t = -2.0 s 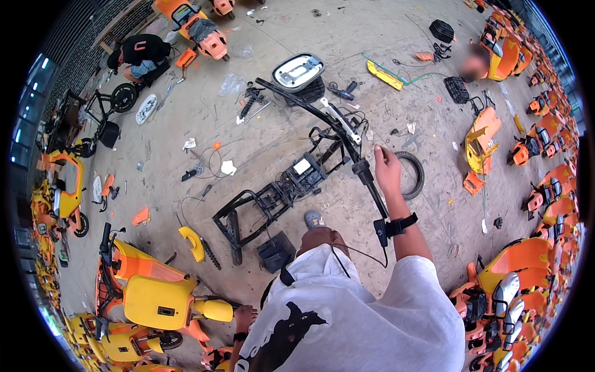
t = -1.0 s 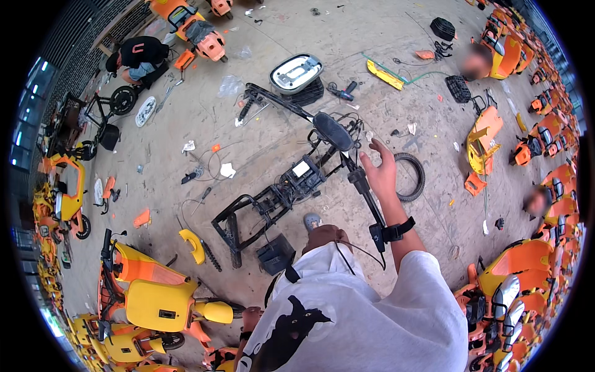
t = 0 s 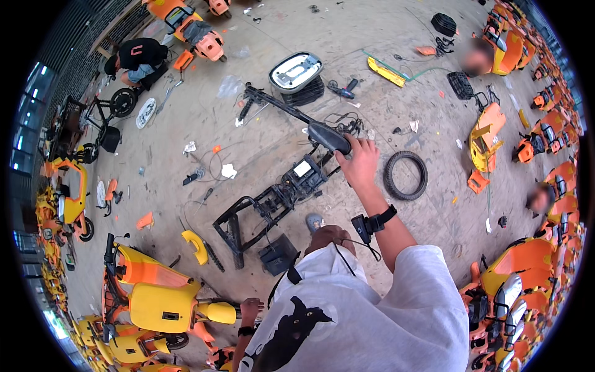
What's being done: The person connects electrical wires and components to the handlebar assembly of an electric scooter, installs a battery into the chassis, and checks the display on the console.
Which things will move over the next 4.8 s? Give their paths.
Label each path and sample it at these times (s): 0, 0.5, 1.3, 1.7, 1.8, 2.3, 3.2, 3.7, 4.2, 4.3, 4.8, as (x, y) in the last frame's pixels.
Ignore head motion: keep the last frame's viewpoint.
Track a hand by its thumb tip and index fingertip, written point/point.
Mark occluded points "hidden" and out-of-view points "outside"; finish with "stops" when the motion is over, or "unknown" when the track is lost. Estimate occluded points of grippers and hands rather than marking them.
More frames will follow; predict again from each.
oval black display console with white bracket: (329, 138) (309, 147) (314, 146) (320, 148) (320, 148) (318, 146) (320, 144) (329, 130) stops
left hand: (258, 300)/(259, 300) (259, 300)/(260, 299) (274, 314)/(277, 315) (264, 307)/(267, 307) (259, 304)/(261, 304) (258, 284)/(259, 284) (305, 137)/(304, 132) (320, 118)/(317, 114) (312, 123)/(313, 122) (312, 123)/(313, 121) (304, 126)/(308, 122)
right hand: (339, 154)/(348, 136) (349, 157)/(353, 150) (317, 149)/(317, 149) (328, 164)/(337, 146) (327, 161)/(334, 146) (325, 159)/(325, 157) (336, 153)/(343, 146) (345, 141)/(350, 136) (350, 142)/(354, 138) (349, 143)/(353, 138) (339, 150)/(349, 133)

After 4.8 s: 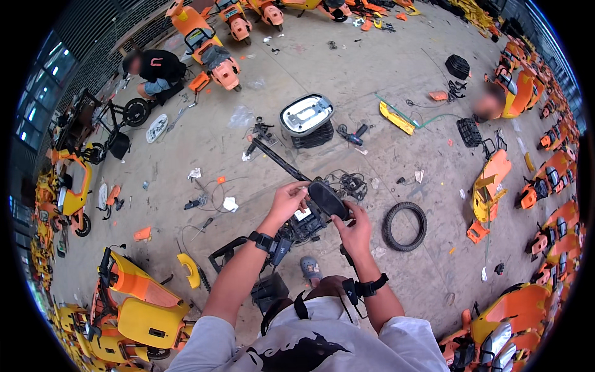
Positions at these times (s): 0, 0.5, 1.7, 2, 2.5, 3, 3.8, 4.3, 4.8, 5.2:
oval black display console with white bracket: (328, 201) (324, 199) (323, 183) stops
left hand: (306, 188)/(310, 184) (304, 184)/(307, 182) (297, 169)/(296, 171) (297, 169)/(296, 171) (260, 229)/(259, 230) (231, 314)/(232, 316) (247, 330)/(248, 330) (250, 340)/(252, 339) (251, 339)/(253, 339) (256, 346)/(259, 346)
right hand: (336, 217)/(348, 202) (336, 216)/(347, 200) (338, 196)/(346, 188) (357, 214)/(368, 204) (348, 264)/(355, 257) (348, 261)/(344, 262) (351, 251)/(361, 249) (352, 253)/(350, 255) (353, 248)/(367, 246) (358, 243)/(358, 244)

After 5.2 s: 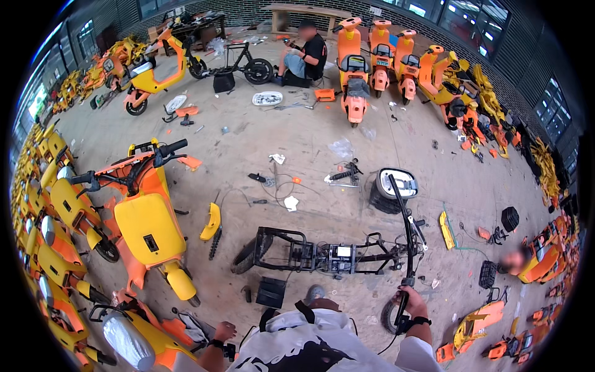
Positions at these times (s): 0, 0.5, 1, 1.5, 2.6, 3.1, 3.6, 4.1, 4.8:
left hand: (234, 325)/(235, 327) (237, 326)/(238, 328) (236, 332)/(237, 334) (241, 334)/(242, 336) (237, 340)/(238, 341) (236, 337)/(236, 337) (228, 330)/(230, 333) (237, 327)/(239, 328) (243, 317)/(243, 318)
right hand: (402, 288)/(400, 290) (401, 285)/(404, 290) (406, 285)/(400, 288) (410, 284)/(407, 285) (408, 286)/(411, 287) (410, 288)/(405, 289) (425, 256)/(423, 256) (421, 222)/(421, 229) (413, 248)/(415, 246)

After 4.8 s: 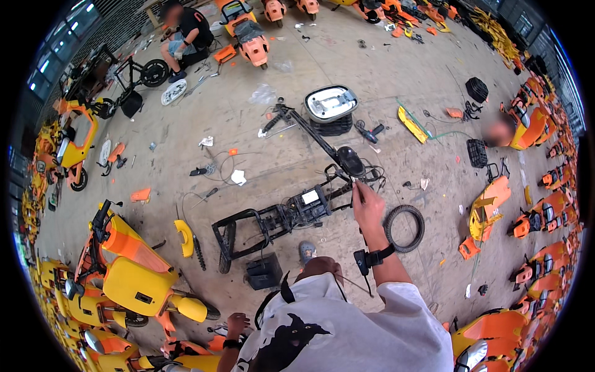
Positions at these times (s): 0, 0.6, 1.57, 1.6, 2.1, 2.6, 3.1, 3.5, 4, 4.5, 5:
left hand: (244, 315)/(246, 315) (249, 315)/(250, 315) (251, 322)/(254, 323) (252, 322)/(254, 323) (274, 309)/(279, 308) (261, 318)/(266, 317) (256, 316)/(261, 317) (264, 317)/(268, 317) (271, 320)/(275, 316) (257, 280)/(253, 281) (257, 272)/(256, 273)
right hand: (356, 188)/(359, 184) (335, 192)/(338, 187) (309, 223)/(305, 226) (306, 231)/(302, 233) (260, 277)/(261, 272) (248, 265)/(250, 262) (250, 267)/(253, 264) (255, 266)/(259, 264) (253, 266)/(258, 261) (261, 264)/(265, 259) (261, 272)/(265, 266)

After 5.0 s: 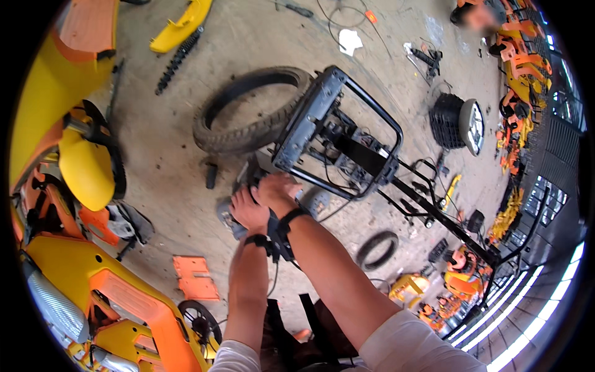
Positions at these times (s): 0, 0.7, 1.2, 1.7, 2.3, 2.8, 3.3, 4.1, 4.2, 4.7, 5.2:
black box battery: (262, 191) (277, 202) (262, 191) (265, 191) (263, 192) (261, 192) (258, 193) (265, 205) (260, 204) stops
right hand: (262, 191)/(271, 185) (241, 185)/(251, 176) (273, 193)/(285, 188) (279, 186)/(287, 185) (276, 187)/(285, 187) (284, 186)/(293, 187) (284, 184)/(293, 185) (270, 186)/(280, 173) (267, 183)/(278, 172) (261, 173)/(269, 166) (267, 172)/(269, 169)

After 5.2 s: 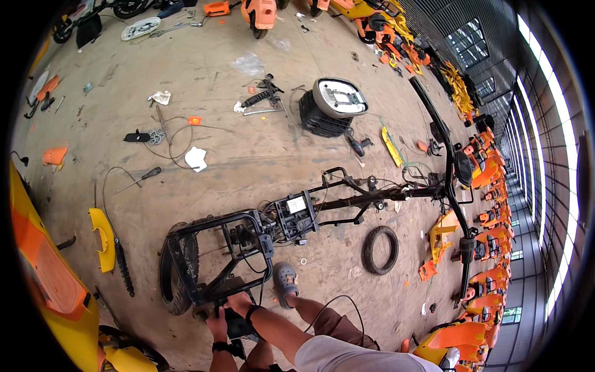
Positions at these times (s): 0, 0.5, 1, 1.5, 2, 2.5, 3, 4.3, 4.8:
oval black display console with white bracket: (463, 167) (463, 167) (463, 167) (463, 167) (463, 167) (451, 167) (440, 179) (464, 181) (464, 181)
left hand: (221, 307)/(217, 308) (225, 327)/(222, 328) (254, 370)/(254, 368) outside outside outside outside outside outside
right hand: (224, 297)/(225, 293) (218, 301)/(221, 290) (219, 306)/(223, 299) (236, 333)/(233, 328) (457, 204)/(440, 209) (429, 189)/(419, 200) (411, 200)/(406, 204) (348, 279)/(342, 280) (287, 324)/(287, 323)

